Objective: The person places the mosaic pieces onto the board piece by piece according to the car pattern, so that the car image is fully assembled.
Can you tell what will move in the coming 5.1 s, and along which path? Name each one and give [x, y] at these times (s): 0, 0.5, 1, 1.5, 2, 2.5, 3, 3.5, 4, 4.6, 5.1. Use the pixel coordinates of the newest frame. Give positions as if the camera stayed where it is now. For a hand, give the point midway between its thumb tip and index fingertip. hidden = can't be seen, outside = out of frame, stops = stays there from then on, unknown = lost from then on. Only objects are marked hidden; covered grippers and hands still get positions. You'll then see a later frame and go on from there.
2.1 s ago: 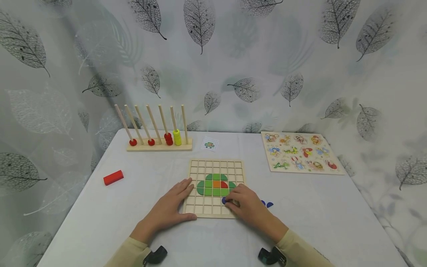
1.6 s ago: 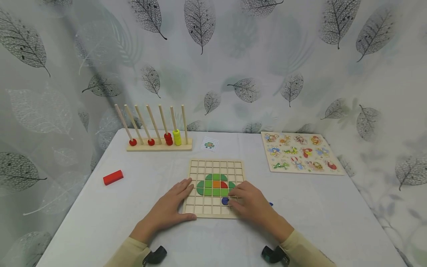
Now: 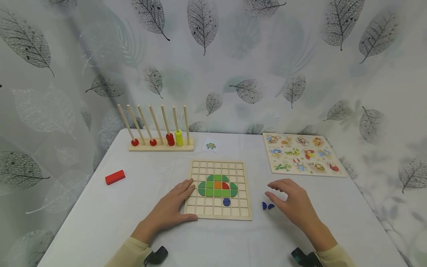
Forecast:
blue semicircle mosaic piece: [264, 205] [264, 205] [264, 204] [264, 203] [264, 199] [262, 193] [258, 190] [252, 189] [239, 188] [227, 191] [218, 193]
right hand: [269, 191] [268, 198] [265, 206] [265, 205] [265, 201] [264, 195] [259, 192] [252, 191] [239, 191] [227, 194] [218, 196]

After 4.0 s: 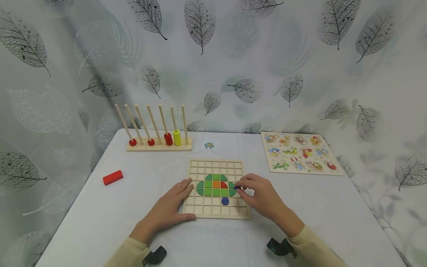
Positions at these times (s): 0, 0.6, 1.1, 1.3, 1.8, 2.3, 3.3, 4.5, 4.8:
blue semicircle mosaic piece: [238, 188] [225, 190] [217, 192] [214, 193] [209, 195] [208, 199] stops
right hand: [238, 190] [225, 193] [216, 195] [213, 196] [210, 197] [208, 201] [208, 201] [229, 191] [242, 189]

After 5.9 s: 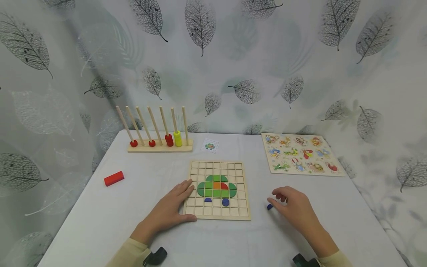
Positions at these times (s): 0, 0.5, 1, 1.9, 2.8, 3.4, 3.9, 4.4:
blue semicircle mosaic piece: [270, 207] [268, 207] [269, 206] [269, 203] [257, 190] [242, 190] [230, 192] [214, 199]
right hand: [273, 198] [271, 206] [269, 207] [272, 206] [259, 194] [242, 193] [230, 196] [214, 201]

